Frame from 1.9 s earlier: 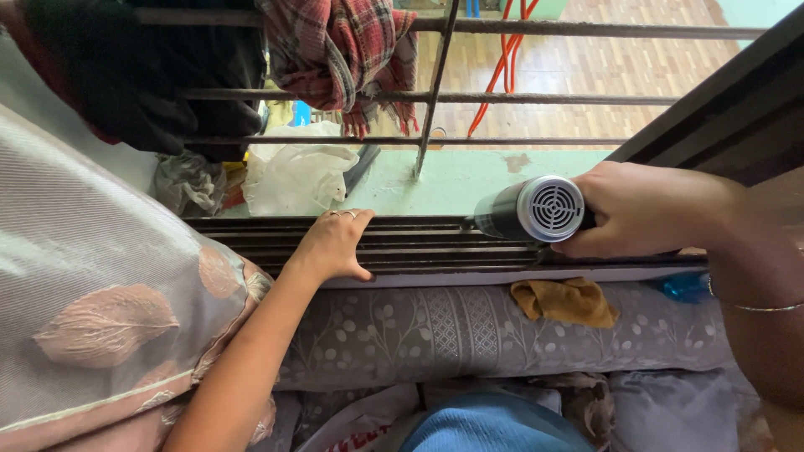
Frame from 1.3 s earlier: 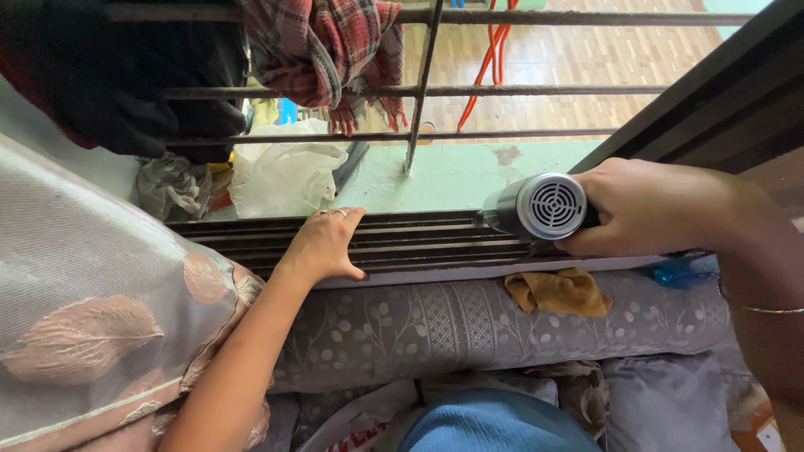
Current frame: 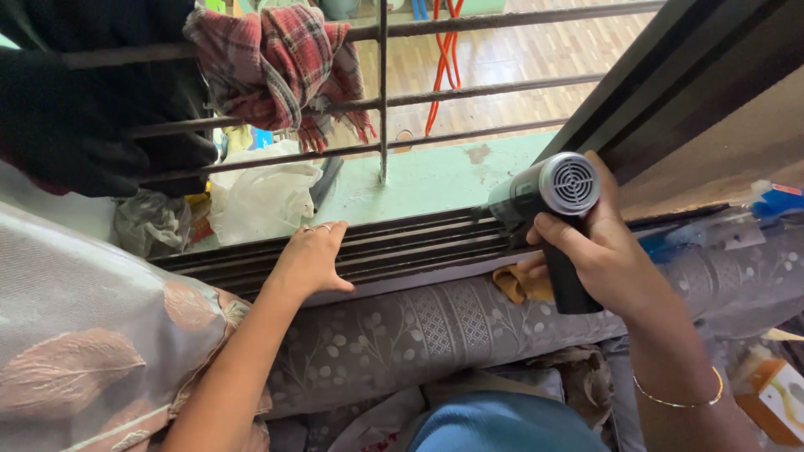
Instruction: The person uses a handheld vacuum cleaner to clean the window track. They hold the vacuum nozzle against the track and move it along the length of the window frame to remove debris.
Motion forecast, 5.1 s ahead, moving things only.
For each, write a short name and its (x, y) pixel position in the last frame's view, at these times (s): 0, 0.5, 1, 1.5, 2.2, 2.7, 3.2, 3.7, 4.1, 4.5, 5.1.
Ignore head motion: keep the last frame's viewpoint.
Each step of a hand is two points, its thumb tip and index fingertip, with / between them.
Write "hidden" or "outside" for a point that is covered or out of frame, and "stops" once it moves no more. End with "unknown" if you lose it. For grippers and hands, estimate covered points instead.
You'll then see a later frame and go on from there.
black and silver handheld vacuum: (553, 201) (509, 221) (425, 193) (439, 179) (436, 196) (420, 192) (410, 200) (368, 204) (351, 207) (337, 211) (364, 202)
left hand: (351, 293)/(338, 222) (518, 301)/(472, 251) (416, 227)/(409, 180) (420, 214)/(417, 171) (415, 227)/(413, 191) (396, 224)/(394, 185) (388, 232)/(388, 195) (340, 241)/(337, 203) (320, 243)/(317, 202) (304, 246)/(299, 203) (334, 242)/(332, 203)
right hand: (543, 220)/(563, 160) (484, 273)/(546, 213) (465, 232)/(470, 198) (474, 214)/(465, 166) (470, 220)/(462, 178) (457, 219)/(445, 177) (452, 228)/(435, 181) (415, 228)/(395, 185) (395, 230)/(376, 191) (381, 234)/(361, 191) (416, 229)/(392, 185)

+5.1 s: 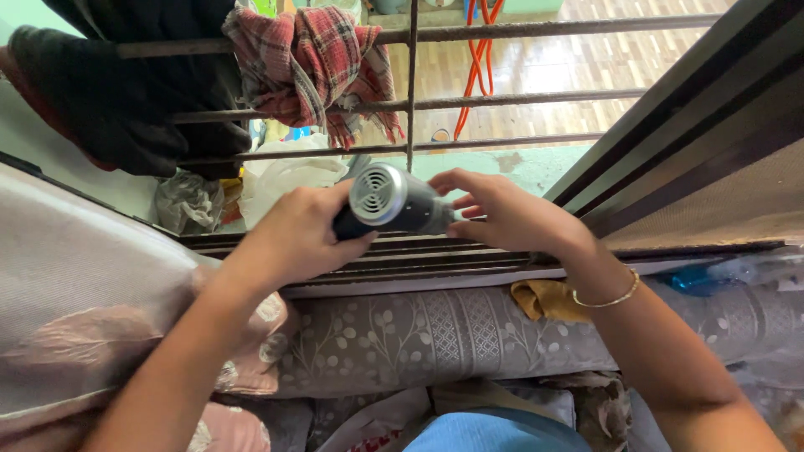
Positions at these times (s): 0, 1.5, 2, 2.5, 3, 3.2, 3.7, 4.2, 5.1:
black and silver handheld vacuum: (400, 203) (464, 191) (456, 196) (429, 201) (405, 207) (393, 207) (357, 202) (346, 225) (317, 217)
left hand: (369, 240)/(369, 202) (432, 221)/(435, 187) (421, 227)/(436, 185) (395, 232)/(405, 191) (367, 240)/(377, 194) (355, 241)/(366, 197) (315, 242)/(334, 192) (302, 240)/(320, 191) (282, 250)/(296, 199)
right hand: (449, 232)/(427, 187) (482, 238)/(483, 185) (474, 244)/(477, 188) (447, 247)/(446, 191) (436, 251)/(426, 196) (435, 242)/(414, 194) (468, 210)/(461, 197) (440, 231)/(435, 224) (451, 231)/(447, 225)

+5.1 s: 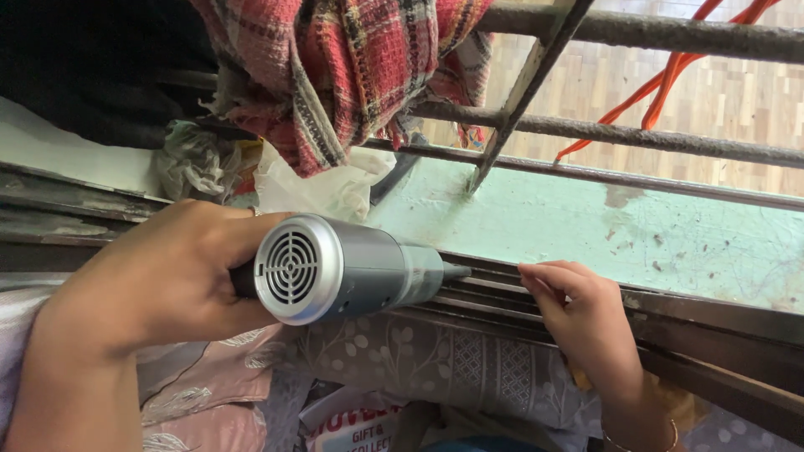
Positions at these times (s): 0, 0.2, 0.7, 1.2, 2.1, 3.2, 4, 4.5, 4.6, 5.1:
black and silver handheld vacuum: (352, 269) (347, 269) (363, 272) (388, 267) (410, 261) (372, 272) (346, 259) (307, 232) (307, 231) (292, 222)
left hand: (295, 314)/(327, 234) (281, 313)/(317, 232) (300, 321)/(331, 254) (310, 312)/(348, 257) (357, 322)/(387, 251) (305, 319)/(351, 256) (281, 286)/(316, 229) (261, 261)/(286, 207) (258, 262)/(282, 209) (264, 249)/(279, 204)
right hand: (526, 280)/(521, 267) (528, 288)/(522, 271) (531, 294)/(527, 277) (535, 290)/(530, 275) (494, 286)/(487, 269) (510, 266)/(505, 250) (515, 265)/(511, 251) stops

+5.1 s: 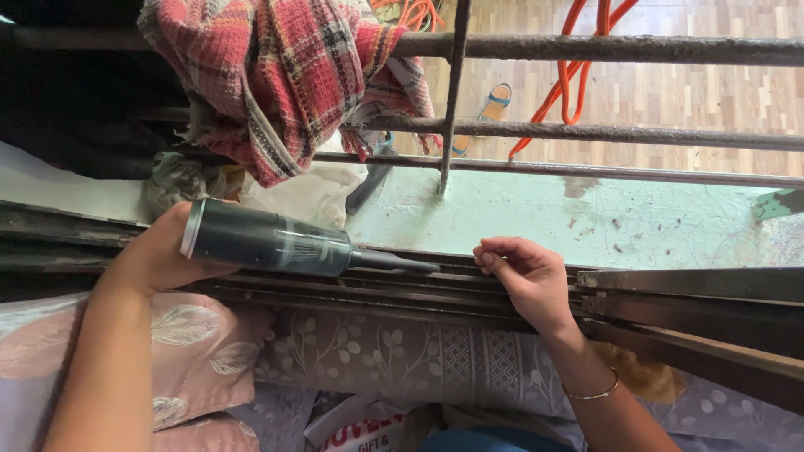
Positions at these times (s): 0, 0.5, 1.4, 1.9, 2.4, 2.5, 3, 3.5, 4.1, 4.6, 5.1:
black and silver handheld vacuum: (270, 241) (282, 245) (275, 251) (246, 250) (246, 252) (244, 252) (238, 256) (240, 256) (226, 254) (215, 244) (195, 237)
left hand: (245, 269)/(256, 225) (263, 271)/(268, 233) (251, 276)/(255, 241) (223, 275)/(224, 238) (218, 279)/(222, 231) (216, 279)/(220, 232) (211, 284)/(213, 235) (206, 285)/(206, 249) (191, 286)/(197, 249) (182, 278)/(179, 241) (157, 272)/(161, 243)
right hand: (488, 257)/(483, 244) (513, 264)/(509, 251) (518, 307)/(516, 297) (517, 300)/(517, 292) (517, 300)/(517, 292) (518, 299)/(519, 293) (504, 296)/(501, 284) (395, 273)/(389, 260) (382, 273)/(376, 264) (370, 268)/(363, 260) (350, 261)/(343, 254)

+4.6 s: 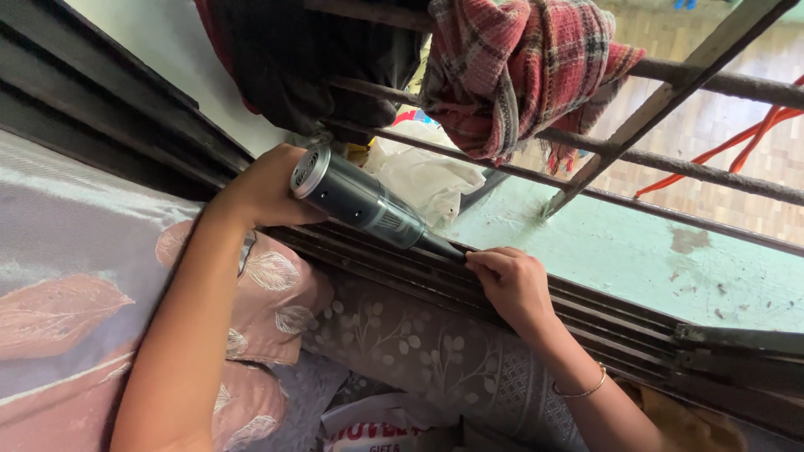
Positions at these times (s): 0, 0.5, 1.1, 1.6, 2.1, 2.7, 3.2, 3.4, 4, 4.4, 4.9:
black and silver handheld vacuum: (357, 198) (341, 188) (332, 184) (326, 180) (327, 179) (345, 173) (386, 221) (458, 275) (559, 309) (574, 275) (448, 195)
grey and pink leaf-patterned curtain: (82, 301) (82, 301) (82, 301) (82, 301) (82, 301) (82, 301) (82, 301) (82, 301) (82, 301) (178, 249) (41, 295)
left hand: (325, 217)/(334, 186) (306, 206)/(316, 184) (295, 200)/(303, 171) (290, 200)/(302, 166) (289, 197)/(299, 168) (294, 200)/(304, 157) (407, 271)/(386, 197) (495, 331)/(411, 238) (629, 372)/(526, 301) (512, 339)/(435, 266) (296, 226)/(286, 219)
right hand: (473, 264)/(468, 255) (456, 252)/(452, 244) (441, 246)/(439, 239) (436, 242)/(434, 235) (423, 247)/(425, 231) (431, 243)/(432, 227) (449, 235)/(446, 227) (452, 248)/(443, 228) (623, 341)/(597, 296) (602, 322)/(585, 290) (467, 240)/(475, 224)

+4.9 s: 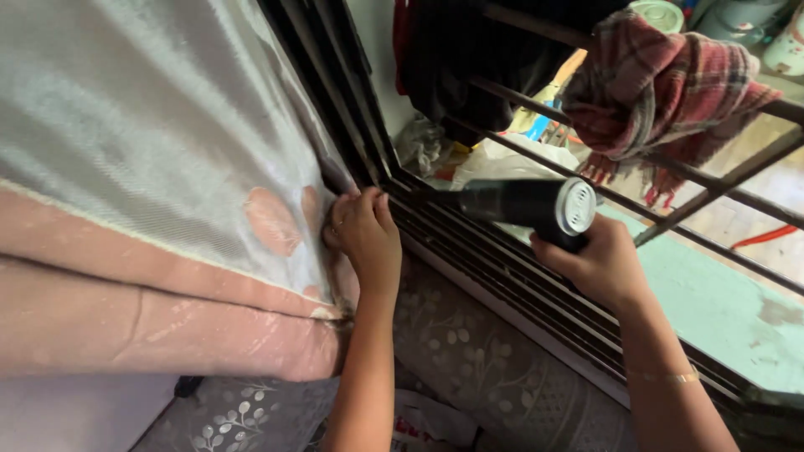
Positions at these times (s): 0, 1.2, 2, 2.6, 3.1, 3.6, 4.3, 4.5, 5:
black and silver handheld vacuum: (530, 205) (461, 147) (467, 145) (476, 150) (480, 155) (495, 162) (509, 167) (511, 171) (515, 176)
grey and pink leaf-patterned curtain: (163, 201) (163, 184) stops
left hand: (385, 201)/(378, 192) (392, 174)/(402, 160) (381, 181)/(406, 168) stops
right hand: (538, 246)/(547, 236) (476, 181)/(491, 188) (486, 181)/(493, 183) (492, 187)/(501, 186) (495, 192)/(501, 188) (506, 199)/(517, 193) (525, 204)/(545, 202) (524, 208)/(542, 208) (528, 213)/(547, 217)

